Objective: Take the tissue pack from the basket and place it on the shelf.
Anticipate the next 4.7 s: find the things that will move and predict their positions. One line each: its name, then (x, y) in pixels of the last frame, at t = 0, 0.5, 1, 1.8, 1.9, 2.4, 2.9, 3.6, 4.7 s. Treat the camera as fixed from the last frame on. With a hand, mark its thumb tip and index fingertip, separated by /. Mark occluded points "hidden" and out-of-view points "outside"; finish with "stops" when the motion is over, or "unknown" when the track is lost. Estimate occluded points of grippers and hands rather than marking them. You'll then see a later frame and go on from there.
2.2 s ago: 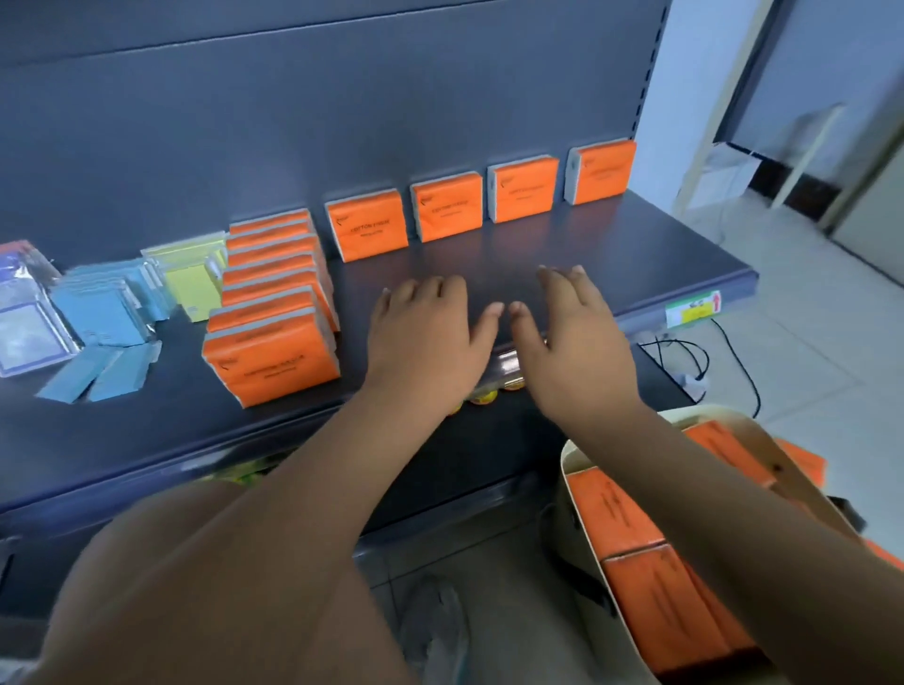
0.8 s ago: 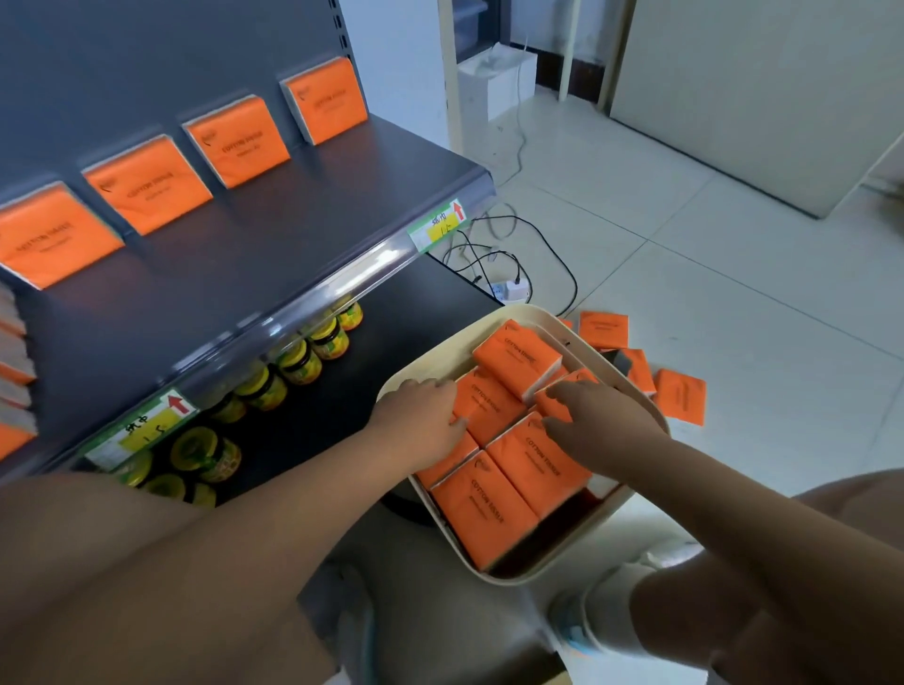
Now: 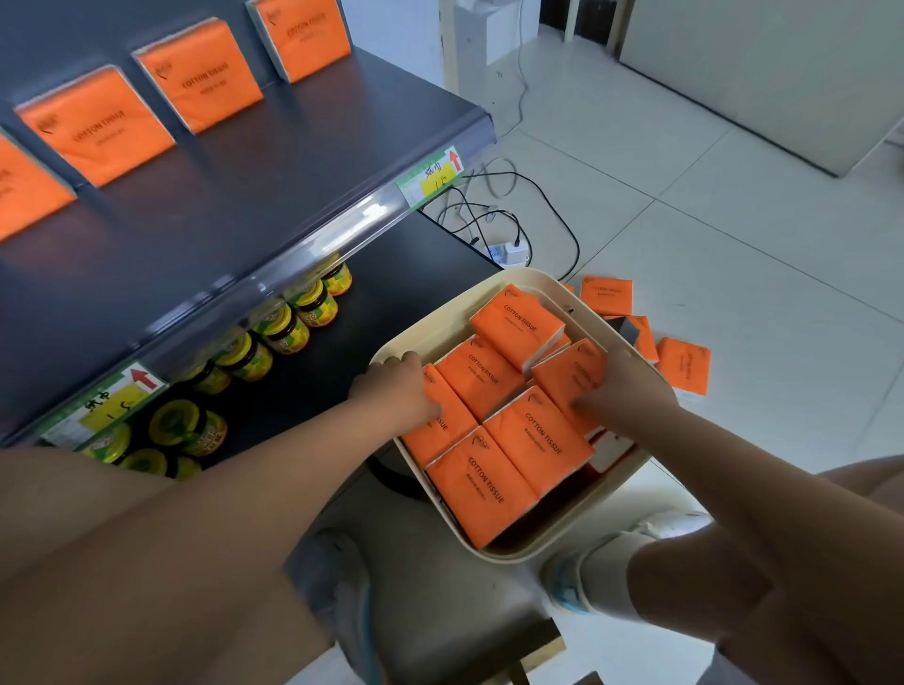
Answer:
orange tissue pack: (438, 418) (435, 406) (442, 324) (310, 241) (271, 244) outside outside outside outside
orange tissue pack: (572, 381) (566, 380) (538, 332) (436, 246) (403, 246) (171, 253) (50, 276) (33, 295) (64, 273)
left hand: (445, 405)/(417, 378) (451, 386)/(425, 356) (421, 310)/(414, 301) (237, 240)/(232, 218) (181, 247)/(179, 222) outside outside outside outside
right hand: (583, 399)/(596, 363) (598, 371)/(591, 342) (562, 324)/(561, 296) (444, 253)/(438, 214) (406, 255)/(397, 215) (105, 278)/(73, 217) outside outside outside

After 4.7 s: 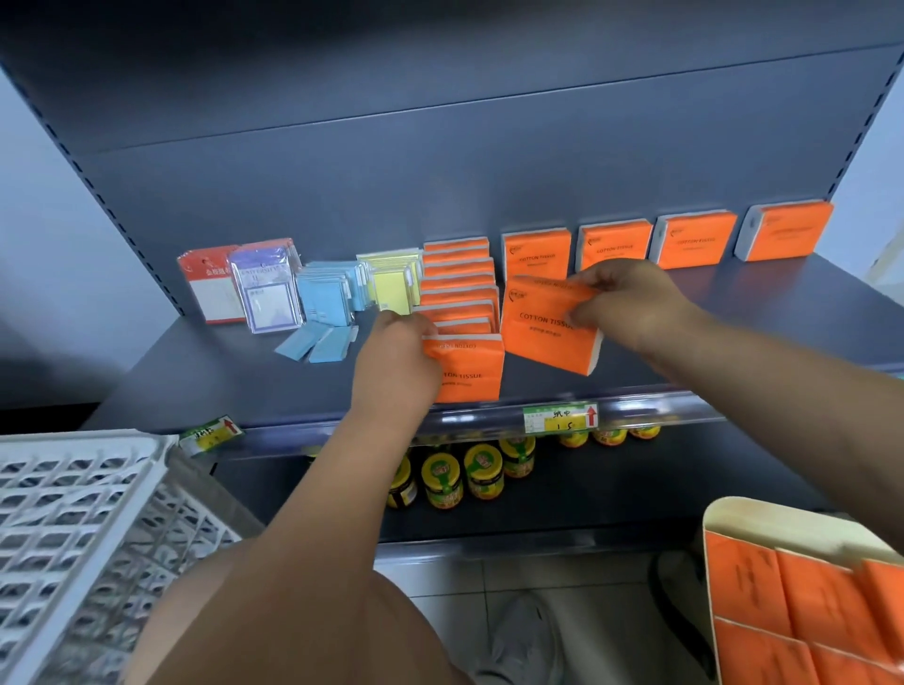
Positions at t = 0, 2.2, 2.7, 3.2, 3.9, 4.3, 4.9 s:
orange tissue pack: (551, 323) hidden (534, 265) stops

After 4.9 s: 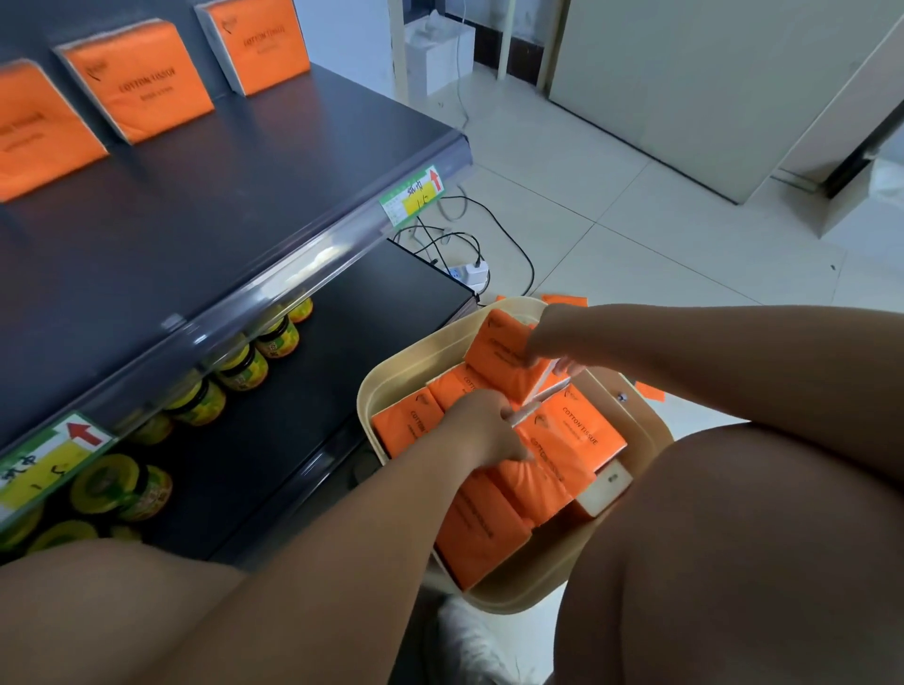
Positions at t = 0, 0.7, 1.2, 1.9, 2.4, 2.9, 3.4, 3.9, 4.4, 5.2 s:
orange tissue pack: (508, 354) (423, 231) outside outside outside outside outside outside stops
orange tissue pack: (541, 470) (440, 345) outside outside outside outside outside outside outside outside
left hand: (533, 451)/(511, 420) (412, 363)/(398, 326) outside outside outside outside outside outside outside outside
right hand: (524, 363)/(541, 343) (460, 237)/(464, 204) (13, 130)/outside outside outside outside outside outside outside outside

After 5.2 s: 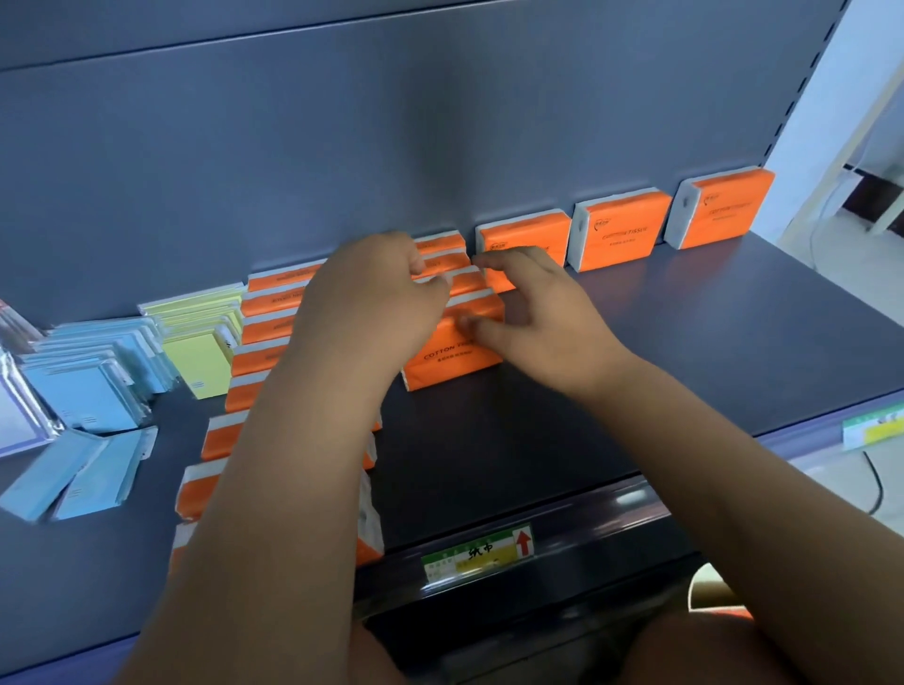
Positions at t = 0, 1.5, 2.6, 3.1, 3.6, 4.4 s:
orange tissue pack: hidden outside outside outside (855, 474) (485, 382)
orange tissue pack: hidden outside outside outside hidden (671, 306)
left hand: (445, 271)/(429, 268) outside outside outside (649, 388)/(673, 336) (435, 358)/(434, 305)
right hand: (470, 321)/(476, 262) outside outside outside outside (596, 266)/(606, 226)

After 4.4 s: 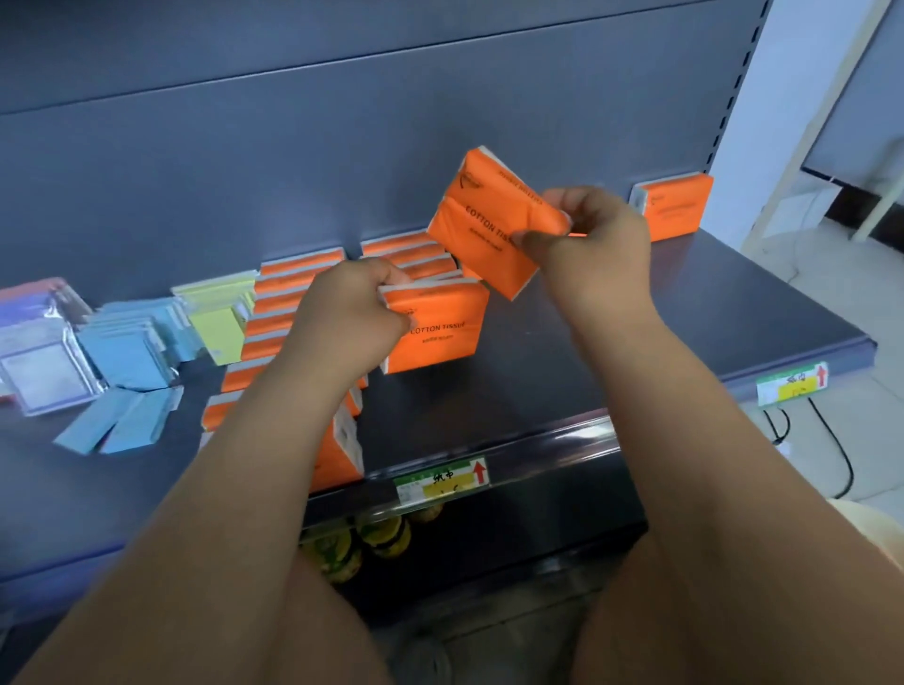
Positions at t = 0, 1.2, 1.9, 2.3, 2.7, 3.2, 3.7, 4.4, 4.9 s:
orange tissue pack: (435, 325) (430, 340) (411, 319) (429, 314) stops
orange tissue pack: (494, 223) (469, 272) (458, 354) (442, 357) (437, 360) (446, 376) stops
left hand: (406, 318)/(406, 277) (386, 328)/(382, 306) (354, 317)/(372, 289) (388, 297)/(382, 286) (419, 339)/(401, 309) (440, 302)/(437, 295) (563, 310)/(535, 334) (854, 399)/(781, 374) outside/(841, 540)
right hand: (524, 239)/(533, 210) (507, 279)/(506, 244) (493, 337)/(471, 311) (476, 337)/(472, 291) (465, 338)/(460, 289) (465, 294)/(477, 269) (568, 290)/(586, 286) (895, 434)/outside outside

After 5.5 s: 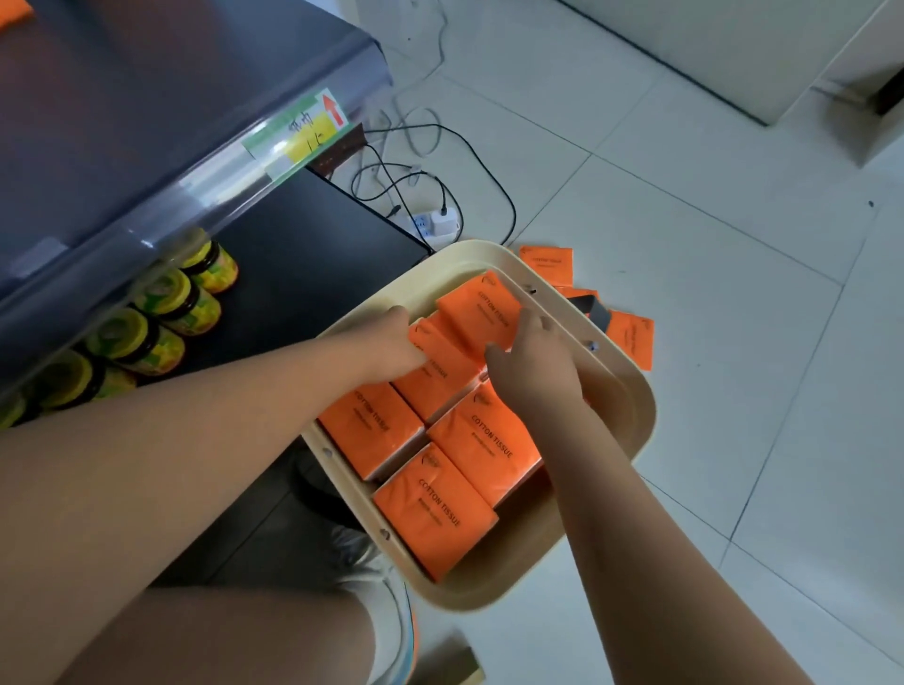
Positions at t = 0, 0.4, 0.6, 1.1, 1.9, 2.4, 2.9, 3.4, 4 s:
orange tissue pack: (436, 367) (437, 383) (438, 385) (431, 368) outside hidden outside outside outside
orange tissue pack: (482, 311) (479, 327) (472, 323) (468, 301) outside hidden hidden hidden outside
left hand: (425, 354)/(408, 340) (438, 371)/(419, 358) (437, 360)/(428, 342) (428, 357)/(423, 339) outside unknown
right hand: (495, 345)/(517, 324) (493, 355)/(524, 331) (493, 349)/(515, 329) (491, 334)/(500, 295) outside unknown

